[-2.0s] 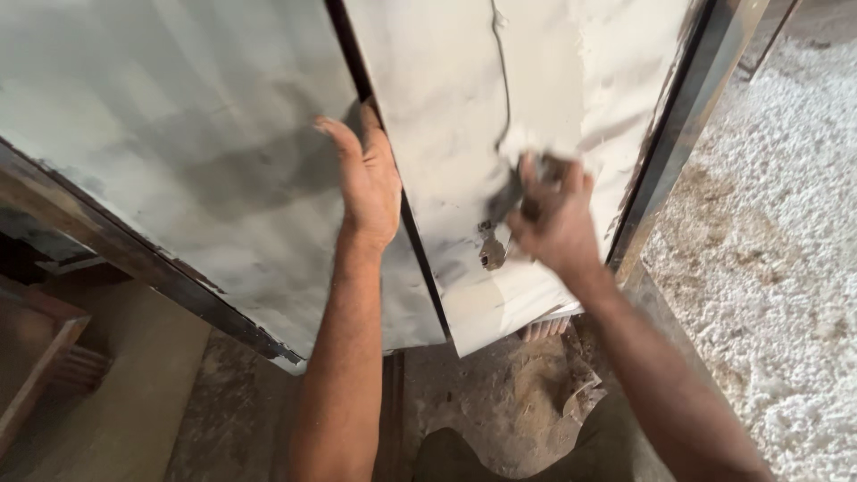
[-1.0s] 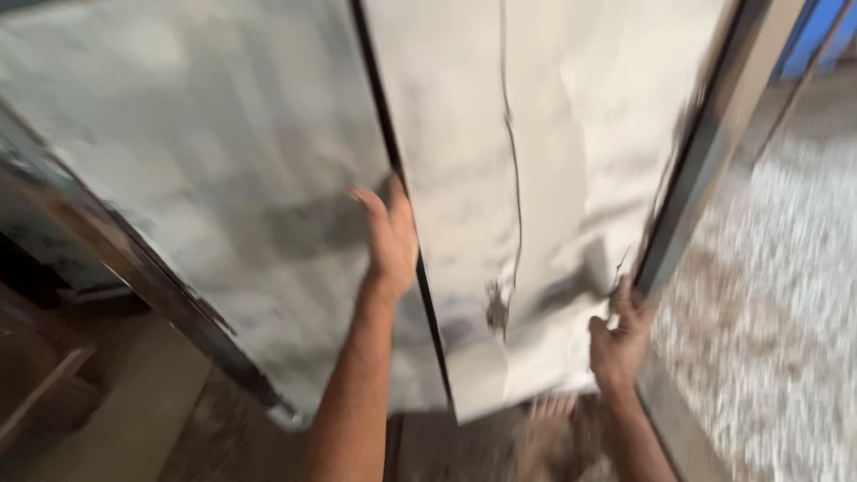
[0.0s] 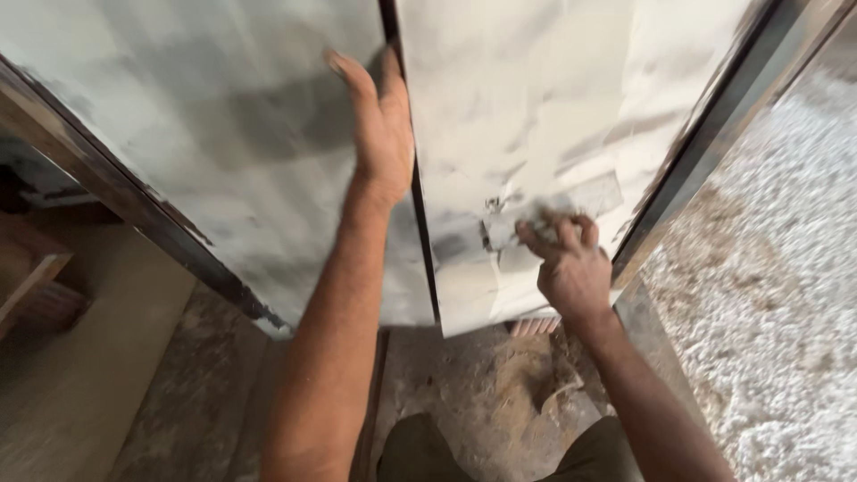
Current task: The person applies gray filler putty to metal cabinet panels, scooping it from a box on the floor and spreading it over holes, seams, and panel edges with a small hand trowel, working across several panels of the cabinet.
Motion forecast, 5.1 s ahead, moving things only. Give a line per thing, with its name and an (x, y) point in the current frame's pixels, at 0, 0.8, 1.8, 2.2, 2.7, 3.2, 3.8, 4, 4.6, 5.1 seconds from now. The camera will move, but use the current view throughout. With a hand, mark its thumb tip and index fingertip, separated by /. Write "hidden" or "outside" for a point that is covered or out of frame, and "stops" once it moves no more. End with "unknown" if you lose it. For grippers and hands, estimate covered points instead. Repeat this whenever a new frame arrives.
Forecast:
putty trowel: (553, 214) (632, 218) outside outside (629, 60) outside (618, 128) (583, 211) (667, 76) (608, 18)
putty-coated cabinet door with lock hole: (542, 107) (534, 88) (548, 107) (543, 107) (534, 103) (540, 93) (541, 102) (543, 100) (542, 88) (533, 112)
left hand: (332, 74)/(412, 21) (327, 50)/(393, 10) (330, 35)/(395, 9) (328, 43)/(404, 12) (330, 67)/(401, 34) (329, 55)/(400, 20) (324, 72)/(400, 26) (317, 77)/(390, 32) (322, 65)/(392, 24) (329, 61)/(401, 14)
right hand: (560, 241)/(517, 223) (660, 205)/(623, 203) outside outside (576, 134)/(596, 61) outside (599, 189)/(574, 140) (557, 241)/(547, 203) (633, 160)/(635, 96) (617, 88)/(573, 36)

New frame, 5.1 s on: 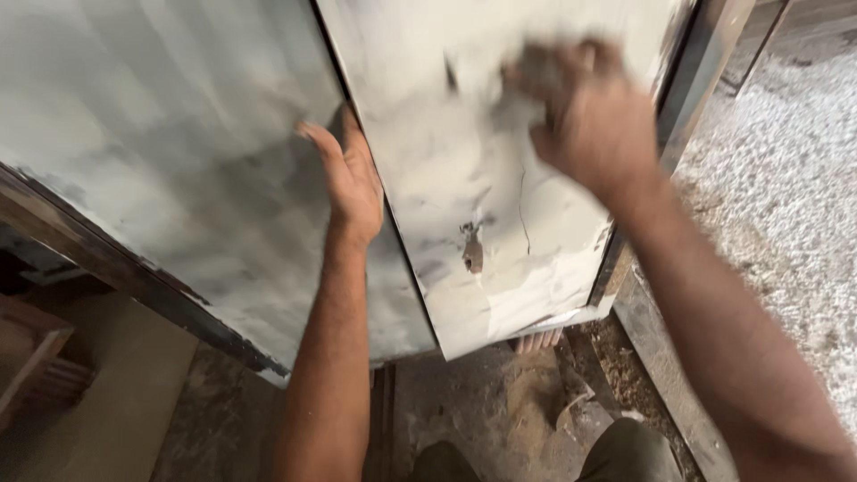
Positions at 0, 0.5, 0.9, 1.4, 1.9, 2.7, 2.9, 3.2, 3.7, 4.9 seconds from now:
putty trowel: (542, 60) (521, 315) (552, 279) (538, 292) (543, 307) (548, 324) (539, 340) (526, 321) (518, 317) (544, 292)
putty-coated cabinet door with lock hole: (493, 147) (491, 173) (509, 177) (499, 209) (498, 207) (487, 220) (486, 219) (486, 222) (473, 222) (495, 246)
left hand: (303, 134)/(362, 79) (233, 168)/(279, 98) (288, 161)/(330, 85) (303, 229)/(348, 165) (354, 305)/(394, 247) (372, 318)/(408, 272) (367, 314)/(406, 269) (366, 314)/(404, 268) (363, 313)/(408, 271) (377, 309)/(422, 267)
right hand: (563, 116)/(515, 78) (523, 339)/(509, 314) (522, 299)/(557, 274) (540, 322)/(517, 299) (529, 324)/(523, 299) (547, 328)/(527, 311) (526, 370)/(533, 344) (508, 344)/(534, 318) (480, 348)/(512, 322) (551, 319)/(528, 300)

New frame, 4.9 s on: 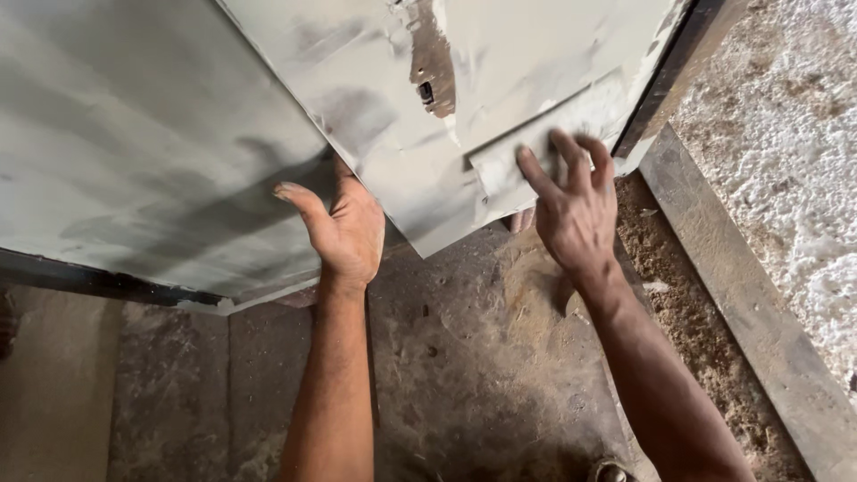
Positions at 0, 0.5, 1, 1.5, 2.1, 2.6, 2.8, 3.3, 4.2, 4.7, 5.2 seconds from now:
putty trowel: (546, 141) (517, 208) (521, 241) (531, 154) (511, 223) (536, 247) (559, 228) (555, 193) (542, 184) (538, 207) (542, 191)
putty-coated cabinet door with lock hole: (469, 60) (469, 60) (468, 49) (470, 70) (464, 76) (441, 44) (420, 4) outside outside outside outside
left hand: (277, 197)/(355, 120) (273, 203)/(368, 132) (274, 207)/(356, 127) (276, 203)/(360, 128) (266, 207)/(350, 130) (229, 208)/(328, 119) (225, 212)/(314, 111) (250, 210)/(291, 165) (264, 216)/(261, 191) (270, 207)/(260, 192) (275, 209)/(272, 187)
right hand: (556, 178)/(524, 154) (502, 226)/(493, 202) (513, 247)/(492, 228) (523, 178)/(486, 165) (508, 236)/(474, 219) (535, 252)/(530, 229) (577, 227)/(565, 206) (570, 182)/(562, 181) (557, 167)/(541, 168) (557, 195)/(542, 191) (561, 179)/(548, 175)

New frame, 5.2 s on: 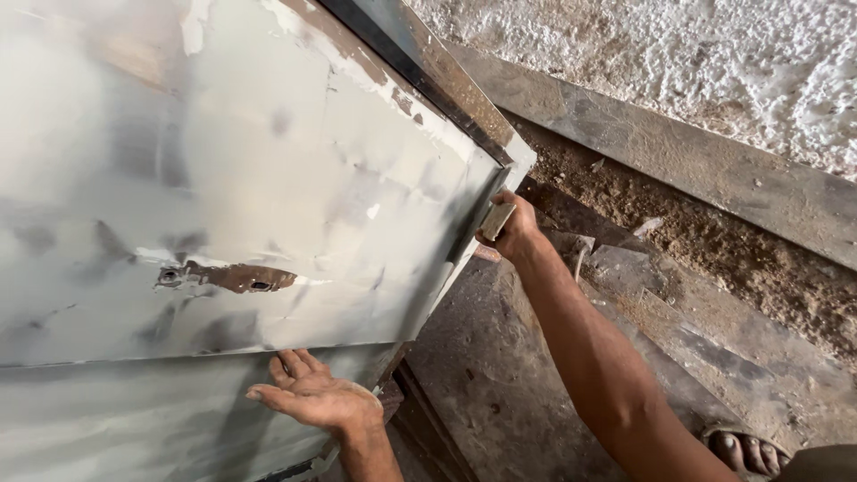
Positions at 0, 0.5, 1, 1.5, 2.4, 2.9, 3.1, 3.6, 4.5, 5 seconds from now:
putty trowel: (489, 214) (465, 210) (491, 250) (457, 240) (474, 254) (520, 150) (504, 61) outside outside outside
putty-coated cabinet door with lock hole: (214, 187) (214, 188) (218, 190) (222, 192) (218, 183) (171, 153) (118, 137) (44, 129) (74, 117) (64, 112)
left hand: (255, 396)/(273, 365) (259, 392)/(274, 368) (256, 391)/(277, 365) (258, 392)/(269, 370) (254, 399)/(267, 371) (227, 387)/(246, 345) (75, 407)/(120, 346) outside outside/(6, 243) outside
right hand: (494, 197)/(486, 198) (468, 193)/(464, 177) (499, 230)/(491, 231) (469, 217)/(460, 225) (493, 246)/(483, 224) (562, 160)/(527, 120) (556, 58)/(522, 28) unknown

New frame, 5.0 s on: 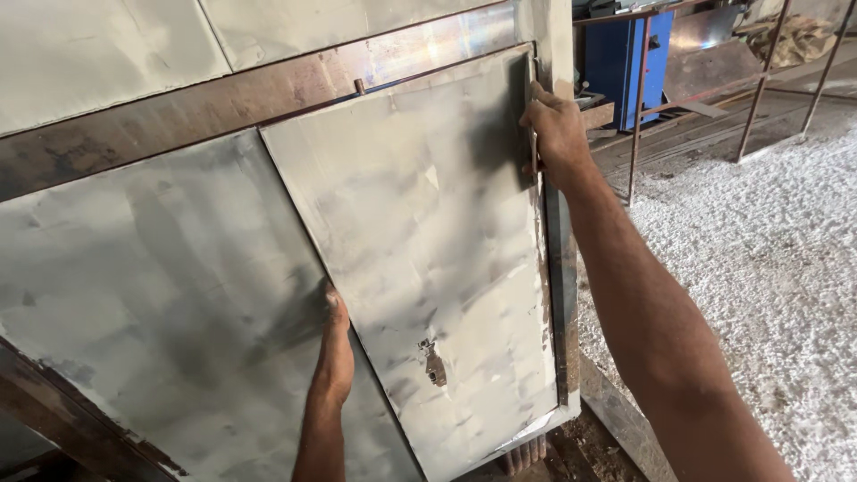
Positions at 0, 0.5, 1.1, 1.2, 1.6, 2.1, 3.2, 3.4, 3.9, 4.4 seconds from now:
putty trowel: (532, 120) (523, 116) (491, 125) (475, 137) (543, 122) (487, 150) (662, 62) (615, 49) (484, 114) hidden
putty-coated cabinet door with lock hole: (435, 268) (434, 267) (430, 267) (432, 268) (436, 269) (436, 269) (450, 272) (455, 274) (451, 278) (434, 253)
left hand: (329, 299)/(332, 281) (330, 305)/(332, 279) (337, 306)/(339, 280) (331, 306)/(339, 276) (330, 299)/(340, 274) (320, 303)/(335, 280) (358, 330)/(361, 304) (357, 333)/(369, 303) (348, 341)/(378, 305) (238, 430)/(275, 381)
right hand: (529, 115)/(532, 90) (523, 106)/(531, 76) (486, 109)/(497, 96) (475, 119)/(488, 104) (540, 107)/(538, 88) (507, 153)/(497, 136) (626, 94)/(718, 70) (581, 77)/(656, 34) (475, 142)/(510, 93) unknown

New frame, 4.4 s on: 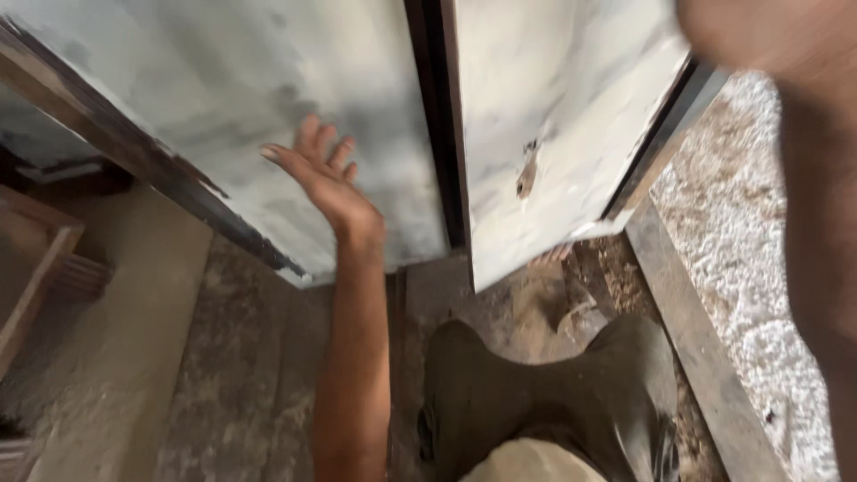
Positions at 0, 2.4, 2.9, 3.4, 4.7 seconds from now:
metal lever door handle: hidden hidden hidden (549, 238) (540, 113)

